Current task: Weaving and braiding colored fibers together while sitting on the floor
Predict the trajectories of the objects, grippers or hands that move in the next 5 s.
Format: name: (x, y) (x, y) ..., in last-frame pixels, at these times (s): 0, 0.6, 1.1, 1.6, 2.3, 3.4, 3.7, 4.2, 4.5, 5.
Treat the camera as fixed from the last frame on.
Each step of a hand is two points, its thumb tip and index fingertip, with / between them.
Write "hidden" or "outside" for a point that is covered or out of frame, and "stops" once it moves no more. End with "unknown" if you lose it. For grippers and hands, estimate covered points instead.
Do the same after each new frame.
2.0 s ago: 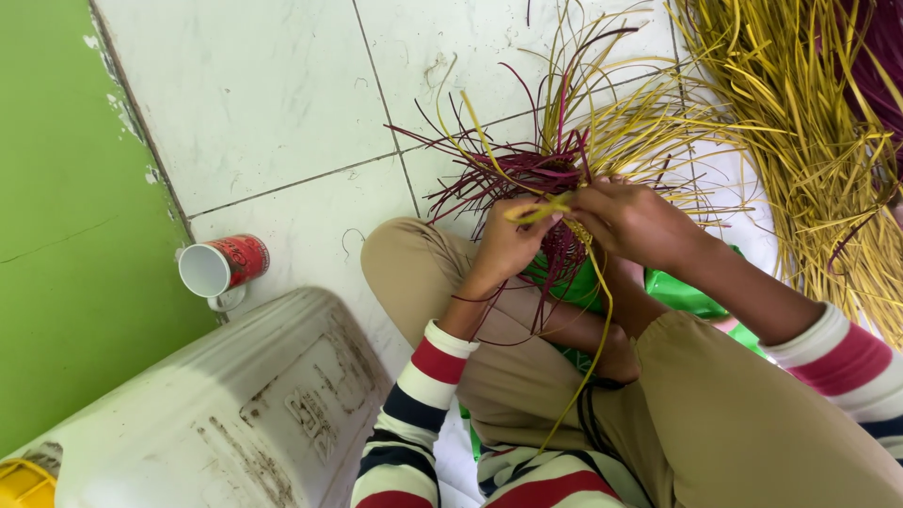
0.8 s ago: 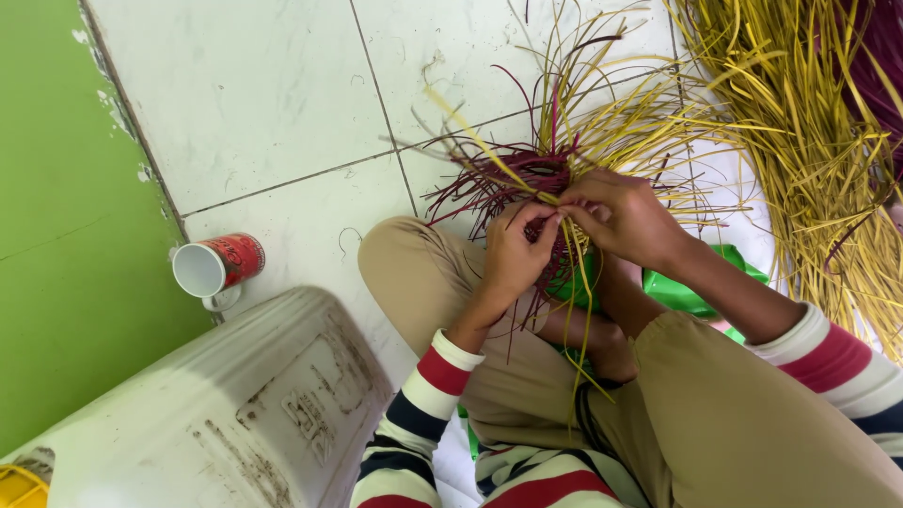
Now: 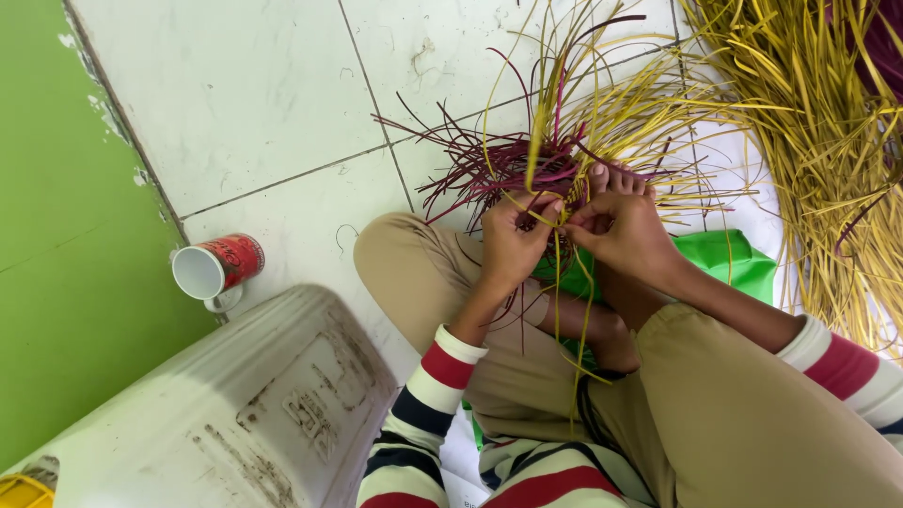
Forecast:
left hand: (557, 201)/(555, 199) (564, 202)/(563, 201) (568, 202)/(569, 202) (565, 204)/(561, 201) (559, 202)/(552, 202) (566, 208)/(567, 204) (599, 215)/(573, 217) (567, 193)/(556, 206) (565, 192)/(566, 201) (559, 205)/(563, 203)
right hand: (572, 233)/(576, 227) (581, 199)/(584, 196) (577, 194)/(560, 185) (570, 194)/(575, 193) (583, 215)/(567, 219) (549, 251)/(542, 254) (537, 294)/(490, 306) (571, 217)/(565, 207) (571, 206)/(565, 200) (571, 214)/(568, 207)

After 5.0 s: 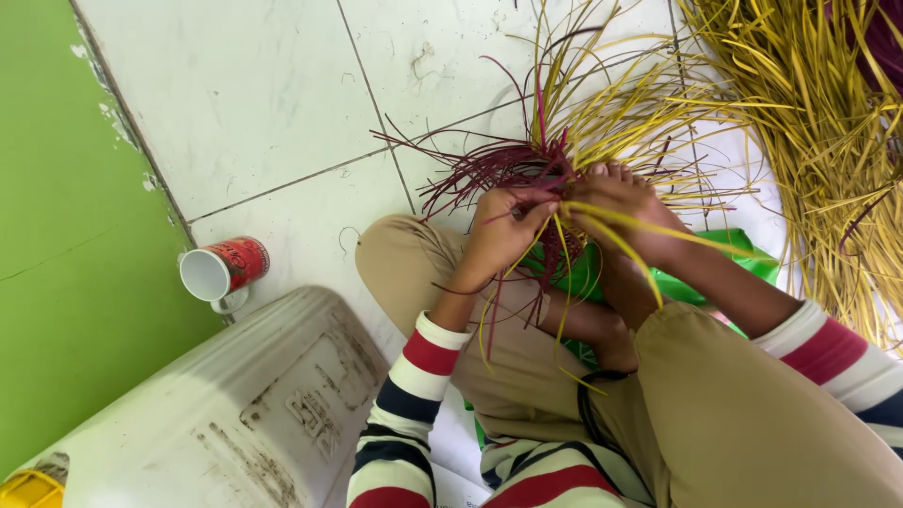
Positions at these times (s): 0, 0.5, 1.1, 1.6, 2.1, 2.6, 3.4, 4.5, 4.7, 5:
maroon and yellow fiber weaving: (552, 190) (548, 187) (547, 188) (549, 187) (550, 188) (546, 189) (531, 194) (542, 191) (547, 187) (540, 193)
left hand: (557, 202)/(561, 200) (556, 199)/(550, 194) (555, 200)/(551, 194) (551, 181)/(551, 200) (566, 202)/(560, 194) (545, 200)/(546, 190) (543, 192)/(541, 188) (550, 203)/(544, 192) (527, 193)/(537, 188) (469, 191)/(482, 184)
right hand: (569, 211)/(566, 204) (560, 193)/(555, 187) (560, 203)/(555, 198) (577, 196)/(564, 195) (558, 193)/(554, 188) (555, 192)/(554, 183) (546, 226)/(548, 211) (555, 174)/(562, 160) (571, 164)/(577, 158) (580, 222)/(583, 208)

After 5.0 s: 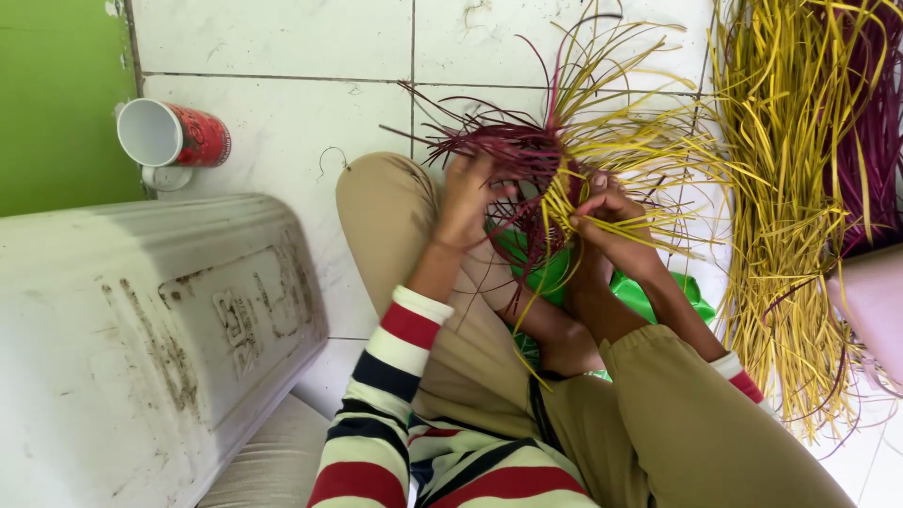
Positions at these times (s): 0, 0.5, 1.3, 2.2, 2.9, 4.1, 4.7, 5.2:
maroon and yellow fiber weaving: (550, 176) (565, 176) (560, 168) (567, 167) (554, 166) (554, 176) stops
left hand: (488, 147)/(500, 147) (543, 317)/(544, 280) (554, 185)/(558, 180) (562, 175)/(560, 175) (550, 178)/(549, 184) (550, 197)/(556, 192) (552, 202)/(557, 193) (557, 201)/(552, 209)
right hand: (573, 219)/(580, 207) (617, 201)/(620, 197) (759, 220)/(755, 217) (605, 174)/(602, 183) (560, 210)/(563, 205) (568, 226)/(570, 217) (575, 204)/(575, 204) (566, 202)/(568, 194)

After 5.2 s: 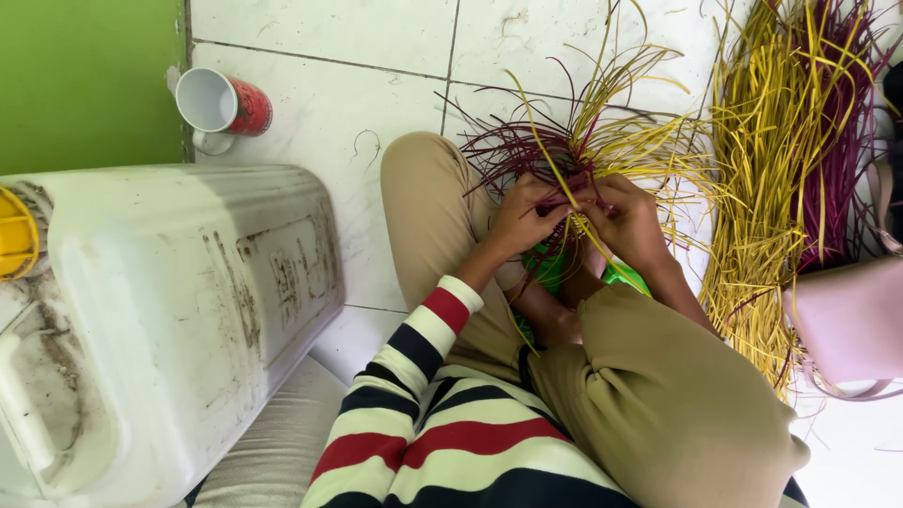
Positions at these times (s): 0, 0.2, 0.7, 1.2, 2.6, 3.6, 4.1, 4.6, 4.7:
maroon and yellow fiber weaving: (573, 183) (573, 182) (569, 178) (569, 171) (565, 164) (578, 169) stops
left hand: (571, 203)/(566, 209) (566, 199)/(564, 204) (563, 203)/(546, 193) (560, 181)/(541, 166) (565, 178)/(556, 171) (576, 173)/(570, 172) stops
right hand: (578, 204)/(581, 197) (582, 219)/(592, 225) (674, 238)/(675, 226) (609, 154)/(603, 129) (574, 178)/(565, 167) (594, 202)/(592, 179) (582, 170)/(587, 166) (585, 196)/(579, 190) (593, 186)/(585, 179)

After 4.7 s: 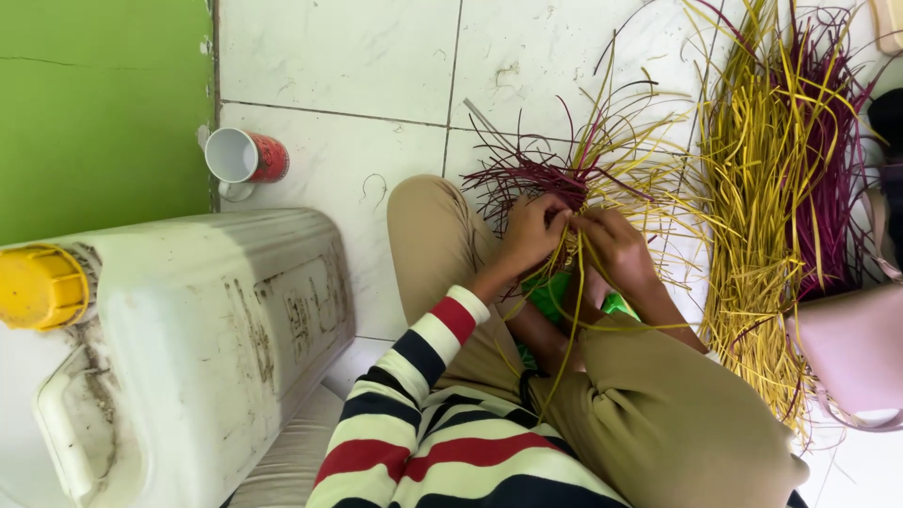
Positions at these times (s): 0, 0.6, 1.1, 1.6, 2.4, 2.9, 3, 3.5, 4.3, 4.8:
right hand: (582, 224)/(574, 218) (579, 236)/(573, 234) (573, 215)/(570, 206) (573, 241)/(575, 230) (585, 235)/(581, 218) (567, 205)/(575, 209) (567, 207)/(572, 206) (572, 210)/(573, 206) (575, 213)/(572, 207) (569, 231)/(570, 227)

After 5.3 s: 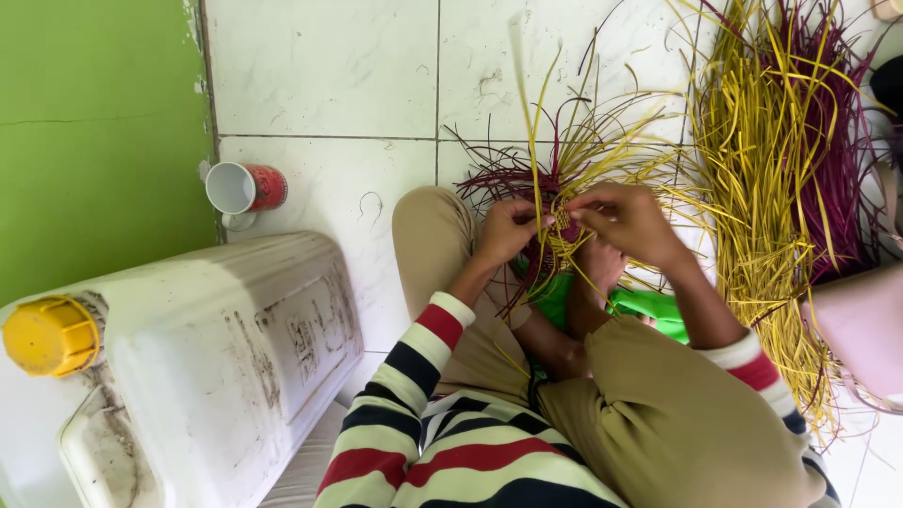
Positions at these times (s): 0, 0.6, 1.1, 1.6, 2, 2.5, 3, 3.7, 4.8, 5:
left hand: (556, 216)/(547, 212) (561, 211)/(557, 208) (556, 213)/(540, 212) (541, 204)/(535, 206) (525, 217)/(534, 211) (539, 214)/(540, 193) (560, 206)/(557, 205) (547, 212)/(550, 212) (547, 204)/(550, 206) (545, 206)/(541, 205)
right hand: (580, 219)/(572, 207) (561, 229)/(564, 220) (632, 224)/(629, 175) (582, 225)/(577, 215) (564, 219)/(563, 202) (552, 211)/(552, 197) (561, 196)/(562, 191) (562, 225)/(559, 213) (569, 217)/(558, 214) (556, 194)/(550, 192)

